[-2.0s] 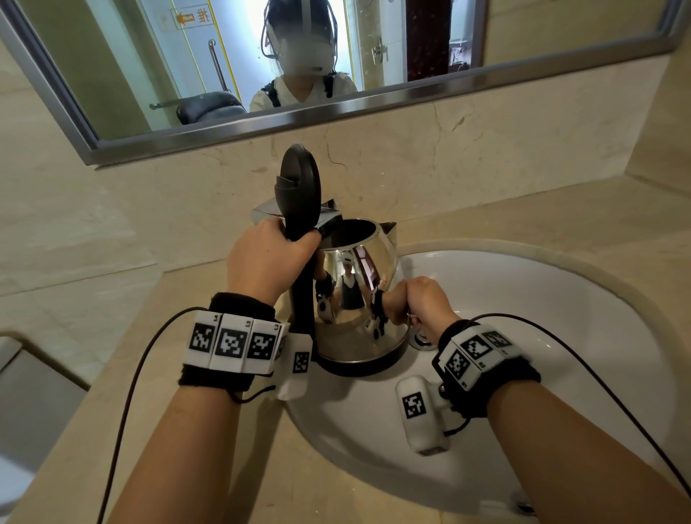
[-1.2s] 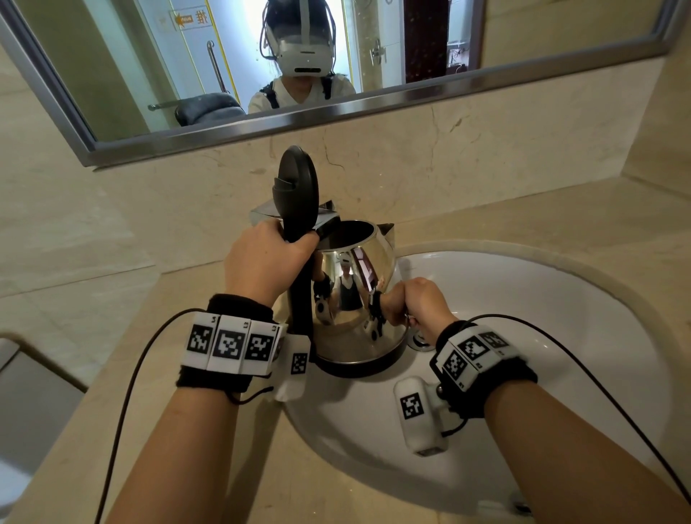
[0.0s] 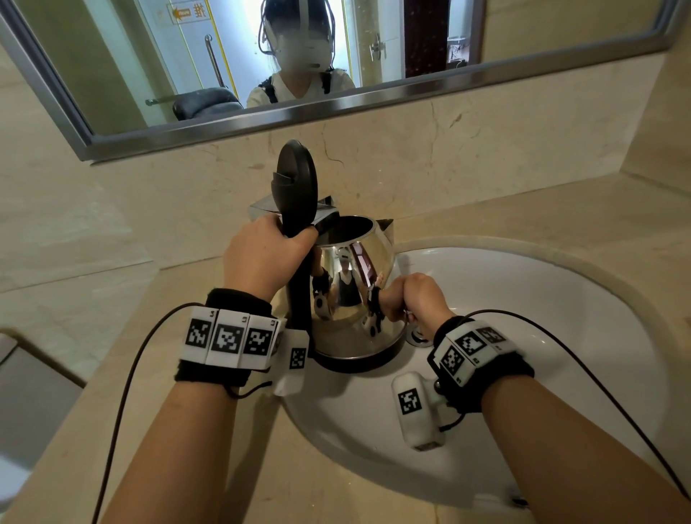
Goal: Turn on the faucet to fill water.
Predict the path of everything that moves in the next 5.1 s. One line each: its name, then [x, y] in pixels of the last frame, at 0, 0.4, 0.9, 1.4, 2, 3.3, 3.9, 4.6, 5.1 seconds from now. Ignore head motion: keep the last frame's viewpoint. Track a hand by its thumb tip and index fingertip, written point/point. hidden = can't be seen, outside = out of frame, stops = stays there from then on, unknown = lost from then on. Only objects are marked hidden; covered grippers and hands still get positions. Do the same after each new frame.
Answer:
right hand: [401, 290]/[396, 299] [407, 278]/[401, 280] stops

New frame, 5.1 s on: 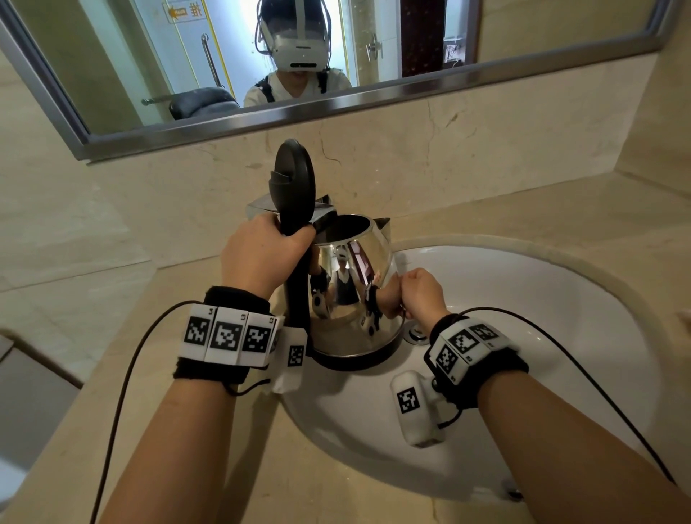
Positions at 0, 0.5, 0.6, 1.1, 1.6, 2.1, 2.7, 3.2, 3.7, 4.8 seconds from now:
right hand: [402, 274]/[401, 280] [404, 277]/[399, 276] [404, 278]/[398, 276] [406, 281]/[395, 277] [405, 282]/[396, 276] [404, 282]/[397, 278] [404, 281]/[397, 277] [403, 283]/[395, 281] [399, 289]/[394, 295] [394, 297]/[395, 298]

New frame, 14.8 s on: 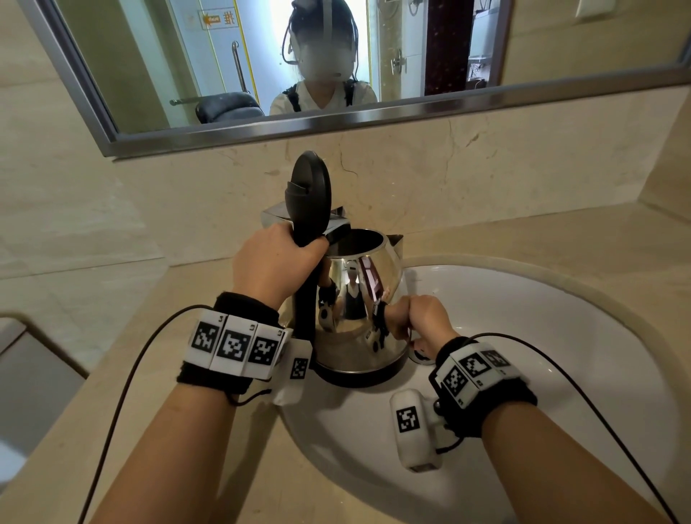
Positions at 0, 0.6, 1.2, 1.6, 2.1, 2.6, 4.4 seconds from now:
right hand: [397, 318]/[393, 320] [395, 321]/[396, 320] [406, 311]/[399, 312] [405, 305]/[395, 307] [399, 313]/[395, 312] [401, 318]/[392, 320] [401, 308]/[392, 313]

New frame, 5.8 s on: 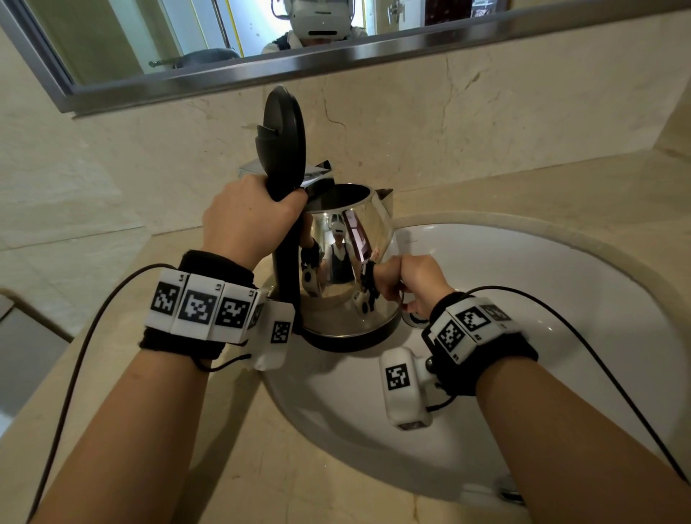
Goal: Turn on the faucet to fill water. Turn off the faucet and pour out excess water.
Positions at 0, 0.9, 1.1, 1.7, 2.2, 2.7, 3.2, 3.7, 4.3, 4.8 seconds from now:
stainless steel electric kettle: [338, 258] [338, 258] [338, 258] [338, 258] [338, 258] [341, 259] [340, 255] [343, 258] [355, 297] [382, 312]
left hand: [297, 182]/[286, 199] [298, 182]/[286, 196] [298, 181]/[286, 198] [296, 181]/[285, 197] [296, 182]/[285, 196] [302, 187]/[293, 202] [298, 187]/[286, 196] [308, 189]/[295, 197] [322, 218]/[311, 228] [363, 219]/[345, 223]
right hand: [393, 268]/[391, 275] [394, 266]/[392, 272] [397, 266]/[392, 273] [394, 270]/[389, 276] [396, 268]/[388, 275] [390, 177]/[376, 180] [332, 151]/[316, 163] [399, 185]/[375, 200] [407, 280]/[409, 278] [433, 313]/[426, 314]

